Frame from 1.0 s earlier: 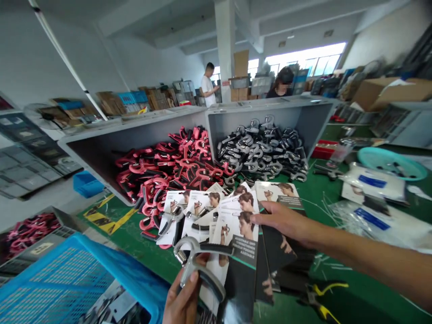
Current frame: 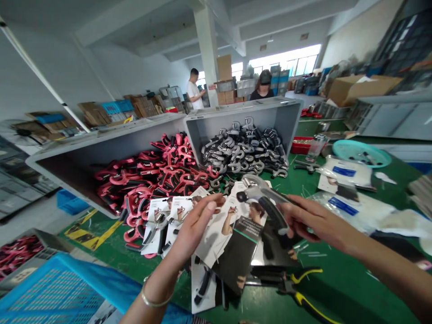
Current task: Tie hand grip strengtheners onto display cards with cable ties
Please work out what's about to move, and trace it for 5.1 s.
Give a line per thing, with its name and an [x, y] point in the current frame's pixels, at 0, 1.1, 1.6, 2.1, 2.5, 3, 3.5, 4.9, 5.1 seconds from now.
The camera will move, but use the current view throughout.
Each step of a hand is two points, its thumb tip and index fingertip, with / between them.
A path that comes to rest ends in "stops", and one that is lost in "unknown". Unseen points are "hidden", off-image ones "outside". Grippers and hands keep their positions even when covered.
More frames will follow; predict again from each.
grey hand grip strengthener: [263, 198] [257, 217] [256, 218] [252, 218] [253, 219] [259, 213] [253, 215] stops
printed display card: [233, 238] [255, 221] [255, 223] [254, 224] [255, 224] [254, 219] [252, 220] stops
left hand: [216, 208]/[222, 200] [231, 205]/[237, 200] [254, 204]/[256, 204] [252, 202]/[255, 201] [252, 204]/[256, 204] [261, 217]/[262, 221] [240, 236]/[235, 231] [246, 229]/[249, 229] [244, 227]/[247, 231]
right hand: [283, 205]/[285, 217] [276, 227]/[270, 211] [259, 204]/[259, 209] [254, 213]/[257, 219] [254, 211]/[256, 217] [258, 206]/[253, 199] [260, 233]/[256, 231] [251, 229]/[254, 233] [249, 228]/[251, 229]

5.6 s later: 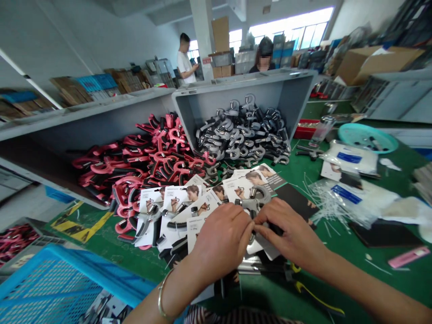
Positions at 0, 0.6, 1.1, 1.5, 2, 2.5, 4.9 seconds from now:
grey hand grip strengthener: [255, 208] [253, 206] [231, 206] [245, 201] [258, 208] [256, 206] [189, 242]
printed display card: [251, 216] [252, 210] [237, 205] [244, 204] [256, 208] [253, 207] [189, 241]
yellow-handled cutting pliers: [296, 277] [296, 277] [296, 277] [293, 246] [289, 200] [280, 203] [324, 259]
left hand: [253, 225]/[250, 233] [243, 232]/[245, 223] [223, 207]/[217, 201] [234, 196]/[234, 189] [245, 199]/[248, 191] [243, 198]/[246, 190] [142, 206]/[145, 204]
right hand: [255, 226]/[259, 230] [254, 226]/[253, 231] [311, 302]/[298, 255] unknown

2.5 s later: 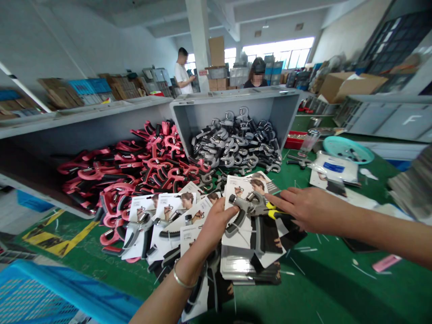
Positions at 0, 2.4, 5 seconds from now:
grey hand grip strengthener: [250, 214] [183, 253] hidden
printed display card: [248, 215] [183, 251] hidden
yellow-handled cutting pliers: [273, 211] [317, 267] [317, 267]
left hand: [238, 206]/[241, 198] [134, 215]/[136, 213] unknown
right hand: [293, 210]/[263, 194] [185, 256]/[196, 228] outside

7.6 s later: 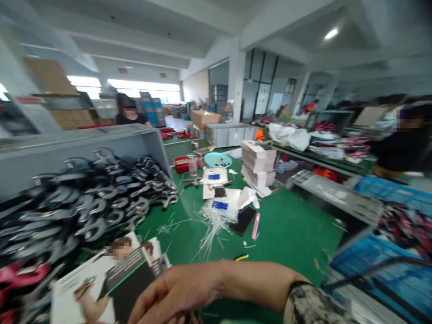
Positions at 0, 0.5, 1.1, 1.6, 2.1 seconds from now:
printed display card: [105, 283] outside outside outside outside
white cable tie: [176, 233] [169, 252] [86, 279] outside outside
right hand: outside [162, 246]/[164, 254] [77, 288]/[91, 283] outside outside

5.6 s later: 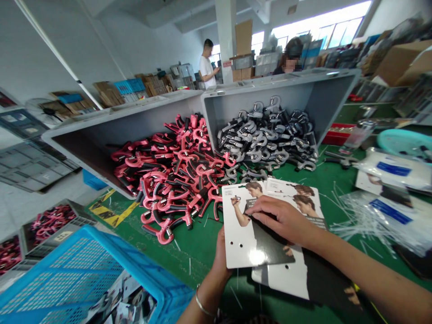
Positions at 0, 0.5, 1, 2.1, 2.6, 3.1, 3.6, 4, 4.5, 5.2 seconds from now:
printed display card: [255, 225] [255, 225] [255, 224] [318, 224] [323, 237] [304, 232] [261, 227] [264, 220] [269, 222] [268, 224]
white cable tie: hidden hidden hidden [344, 167] [323, 181] [340, 178] [267, 196] [287, 192] [271, 184] [260, 201]
right hand: [255, 215]/[246, 215] [256, 214]/[247, 214] [252, 218]/[251, 219] [358, 171]/[351, 173] [330, 190]/[322, 193] [328, 183]/[318, 187] [265, 195]/[262, 197] [269, 196]/[265, 194] [266, 186]/[262, 190] [258, 197]/[258, 199]

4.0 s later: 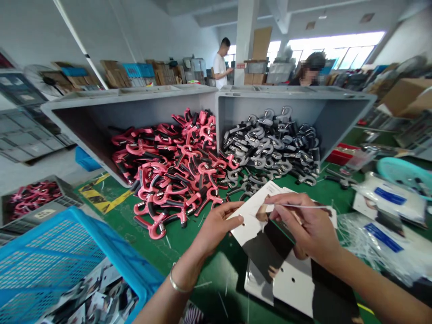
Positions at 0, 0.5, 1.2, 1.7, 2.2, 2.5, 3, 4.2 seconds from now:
white cable tie: [297, 207] [277, 195] [263, 210] [260, 210] [260, 209] [257, 208] [254, 205] [256, 210]
left hand: [247, 219]/[248, 205] [238, 196]/[246, 200] [239, 239]/[241, 242] [238, 237]/[239, 234] [246, 219]/[248, 212] [251, 223]/[253, 211] [248, 220]/[247, 215] [253, 217]/[254, 212]
right hand: [278, 208]/[273, 205] [273, 196]/[267, 199] [263, 206]/[262, 208] [261, 206]/[256, 207] [261, 204]/[259, 208] [258, 208]/[255, 206] [254, 204]/[253, 205] [261, 204]/[254, 209]

